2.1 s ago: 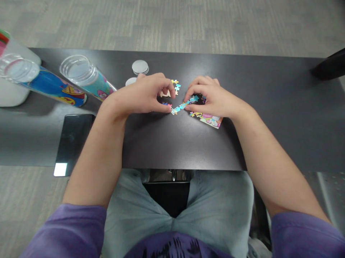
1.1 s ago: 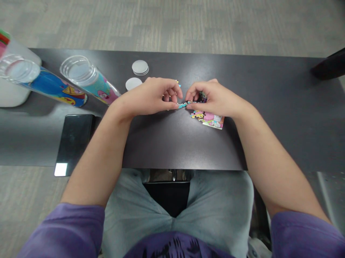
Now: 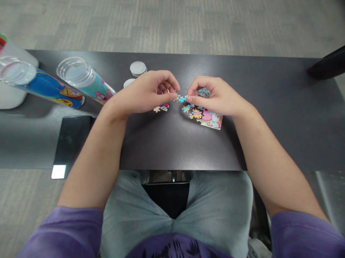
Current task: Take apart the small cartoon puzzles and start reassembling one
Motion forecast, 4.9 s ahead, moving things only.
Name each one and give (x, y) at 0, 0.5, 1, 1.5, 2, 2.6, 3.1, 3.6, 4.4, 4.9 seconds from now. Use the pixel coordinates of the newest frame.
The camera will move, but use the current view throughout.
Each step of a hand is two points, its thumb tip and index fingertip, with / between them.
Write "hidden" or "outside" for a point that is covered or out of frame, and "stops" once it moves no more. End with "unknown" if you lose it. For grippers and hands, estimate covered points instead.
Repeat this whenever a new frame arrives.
turquoise strip of puzzle pieces: (182, 99) (188, 107) (188, 108) (186, 109) (190, 108) hidden hidden hidden hidden hidden
left hand: (181, 98)/(176, 94) (185, 111)/(185, 106) (183, 111)/(184, 108) (183, 112)/(183, 107) (179, 100)/(180, 96) (192, 112)/(194, 111) (187, 109)/(187, 107) (189, 110)/(185, 108) (193, 117)/(191, 113) (194, 117)/(187, 112)
right hand: (179, 105)/(188, 101) (188, 105)/(195, 101) (187, 113)/(192, 108) (187, 114)/(190, 109) (196, 97)/(202, 94) (201, 106)/(209, 99) (194, 114)/(197, 107) (193, 117)/(196, 109) (201, 92)/(206, 89) (206, 118)/(221, 103)

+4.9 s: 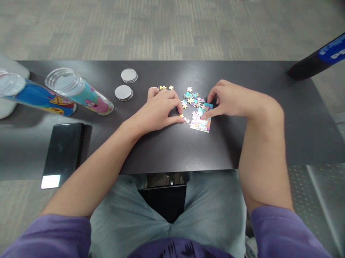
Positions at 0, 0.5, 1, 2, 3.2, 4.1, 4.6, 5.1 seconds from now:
left hand: (185, 119)/(178, 115) (180, 105)/(175, 103) (172, 98)/(172, 95) (183, 108)/(179, 111) (180, 104)/(173, 107) (174, 105)/(173, 102) (177, 107)/(176, 104) (187, 122)/(189, 113)
right hand: (197, 120)/(209, 105) (199, 118)/(205, 103) (200, 114)/(202, 104) (180, 107)/(188, 99) (177, 101)/(185, 94) (193, 114)/(202, 107) (181, 106)/(188, 100) (185, 105)/(189, 101)

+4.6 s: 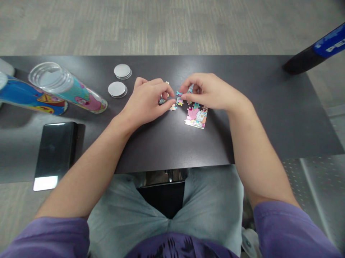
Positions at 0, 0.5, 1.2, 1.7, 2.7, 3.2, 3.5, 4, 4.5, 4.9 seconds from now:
left hand: (173, 103)/(172, 101) (184, 119)/(186, 110) (186, 122)/(184, 115) (182, 109)/(182, 107) (183, 105)/(179, 100) (181, 105)/(178, 100) (187, 127)/(183, 120) (184, 116)/(179, 111) (193, 128)/(187, 104) (191, 134)/(183, 107)
right hand: (178, 102)/(185, 97) (182, 102)/(186, 97) (189, 94)/(196, 90) (188, 97)/(194, 93) (178, 110)/(188, 103) (185, 93)/(191, 88) (190, 93)/(197, 89) (185, 94)/(192, 92) (190, 108)/(200, 99) (190, 114)/(197, 101)

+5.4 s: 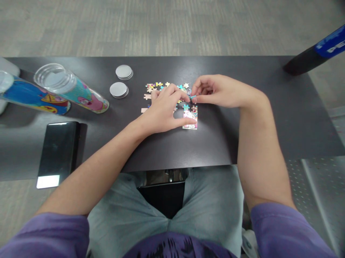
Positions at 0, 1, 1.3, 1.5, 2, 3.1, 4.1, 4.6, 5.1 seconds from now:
small cartoon jigsaw puzzle: (190, 118) (190, 121) (188, 114) (186, 111) (185, 101) (175, 96) (172, 98) stops
left hand: (193, 122)/(188, 104) (186, 114)/(190, 110) (181, 97)/(182, 93) (184, 98)/(179, 96) (190, 100)/(181, 101) (180, 91)/(178, 90) (180, 94)/(175, 97) (183, 95)/(174, 100) (180, 94)/(173, 99)
right hand: (185, 110)/(194, 96) (188, 119)/(195, 108) (182, 113)/(192, 100) (182, 111)/(192, 98) (182, 94)/(193, 83) (177, 94)/(186, 84) (177, 106)/(181, 84) (178, 104)/(181, 86) (177, 102)/(181, 86)

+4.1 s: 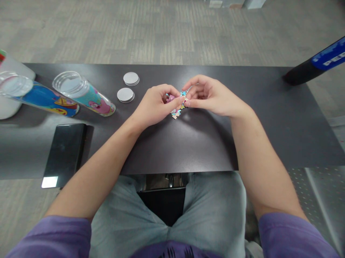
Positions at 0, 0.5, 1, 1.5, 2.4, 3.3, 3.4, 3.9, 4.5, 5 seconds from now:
left hand: (184, 100)/(179, 103) (187, 102)/(177, 106) (184, 100)/(176, 104) (186, 100)/(177, 105) (186, 100)/(179, 89) (173, 111)/(172, 108) (177, 108)/(172, 107) (181, 95)/(172, 96) (171, 98)/(169, 94) (178, 111)/(179, 98)
right hand: (181, 111)/(184, 91) (183, 110)/(184, 93) (181, 108)/(185, 93) (178, 108)/(185, 95) (176, 102)/(185, 95) (179, 110)/(183, 104) (178, 113)/(181, 106) (174, 109)/(181, 104) (183, 106)/(187, 97) (183, 110)/(181, 96)

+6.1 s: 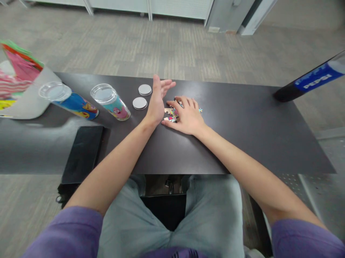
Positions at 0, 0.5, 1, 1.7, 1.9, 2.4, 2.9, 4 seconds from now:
small cartoon jigsaw puzzle: (174, 112) (183, 107) (185, 104) (193, 106) stops
left hand: (159, 75)/(174, 83) (173, 112)/(169, 106) (170, 111)/(168, 109) (179, 107)/(177, 103) (178, 107)/(178, 103) (174, 105)/(177, 104) (179, 113)/(180, 104) (180, 111)/(179, 108)
right hand: (159, 124)/(165, 105) (174, 112)/(175, 102) (179, 109)/(177, 101) (177, 111)/(185, 108) (179, 109)/(186, 107) (182, 105)/(187, 102) (194, 103)/(197, 97) (191, 100)/(191, 92)

